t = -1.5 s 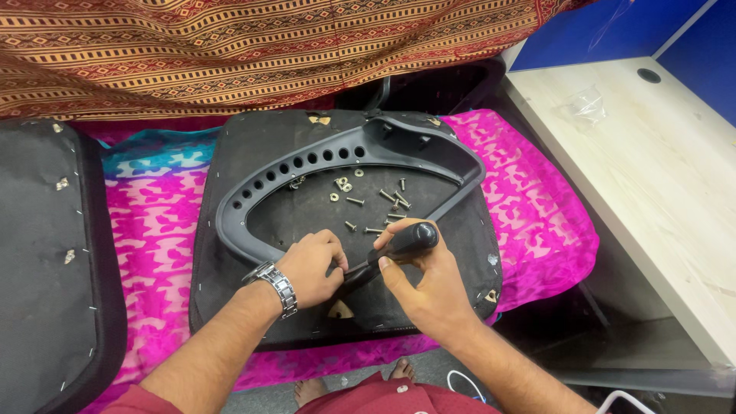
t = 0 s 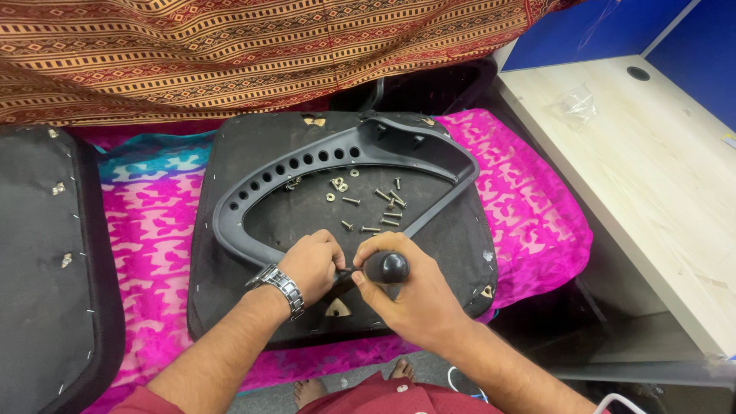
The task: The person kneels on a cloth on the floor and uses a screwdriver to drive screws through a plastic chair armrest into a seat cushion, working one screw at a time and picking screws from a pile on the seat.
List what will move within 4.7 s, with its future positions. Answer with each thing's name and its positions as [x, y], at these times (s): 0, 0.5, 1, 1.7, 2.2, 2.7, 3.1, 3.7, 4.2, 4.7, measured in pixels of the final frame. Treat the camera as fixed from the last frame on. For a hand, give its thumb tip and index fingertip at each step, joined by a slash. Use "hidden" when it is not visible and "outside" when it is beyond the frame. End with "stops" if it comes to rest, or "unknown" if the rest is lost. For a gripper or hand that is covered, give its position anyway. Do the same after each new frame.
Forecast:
black-handled screwdriver: [383, 268] [382, 263] [380, 262] [386, 256] [391, 251] [390, 248] [391, 246] [397, 244] [403, 242] [422, 238]
left hand: [328, 261]/[337, 268] [330, 261]/[338, 267] [329, 260]/[337, 266] [331, 262]/[338, 266] [332, 263]/[340, 266] [330, 263]/[339, 267] [331, 264]/[339, 269] [344, 274]/[341, 270] [351, 266]/[348, 263] [361, 264]/[363, 254]
right hand: [356, 280]/[364, 259] [356, 277]/[363, 256] [354, 279]/[363, 246] [361, 273]/[371, 248] [362, 267]/[373, 238] [361, 269]/[366, 240] [366, 266]/[369, 239] [372, 265]/[375, 238] [379, 261]/[384, 236] [394, 255]/[401, 231]

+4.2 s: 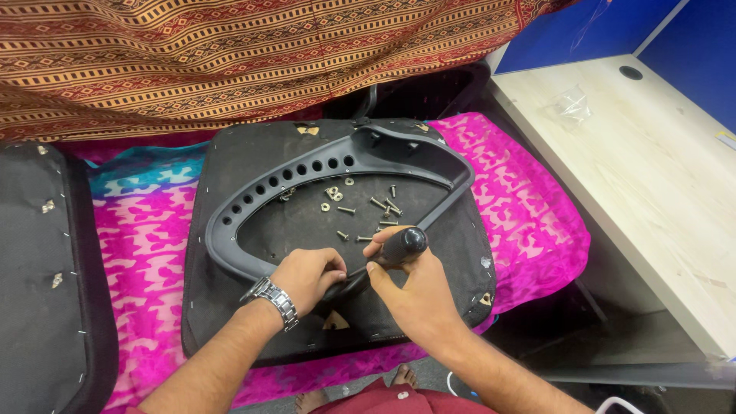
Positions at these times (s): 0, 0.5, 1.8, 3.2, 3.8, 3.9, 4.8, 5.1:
black-handled screwdriver: [394, 248] [413, 244] [432, 222] [303, 217] [312, 213] [311, 212] [303, 218] [302, 219]
black plastic loop armrest with holes: [340, 155] [342, 157] [338, 156] [307, 160] [310, 164] stops
left hand: [343, 273]/[341, 270] [354, 270]/[356, 260] [336, 226]/[345, 219] [274, 276]/[278, 256] [280, 268]/[280, 265] [280, 269]/[278, 269] [277, 276]/[278, 270] [277, 274]/[277, 276]
right hand: [370, 268]/[375, 242] [386, 262]/[393, 237] [399, 234]/[415, 208] [286, 241]/[291, 212] [284, 240]/[297, 215] [286, 238]/[296, 211] [279, 251]/[292, 225] [277, 249]/[287, 223]

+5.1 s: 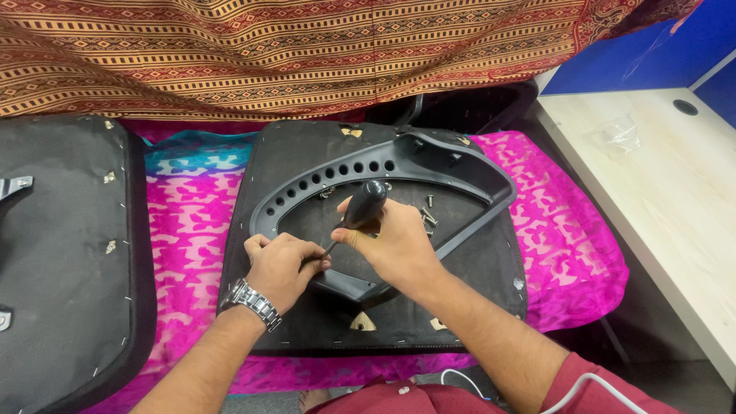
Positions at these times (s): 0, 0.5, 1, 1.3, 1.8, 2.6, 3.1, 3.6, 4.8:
right hand: [334, 237]/[344, 213] [342, 238]/[342, 214] [340, 239]/[352, 216] [347, 238]/[353, 207] [341, 240]/[352, 209] [336, 230]/[350, 199] [340, 234]/[347, 199] [339, 240]/[339, 209] [333, 233]/[344, 201]

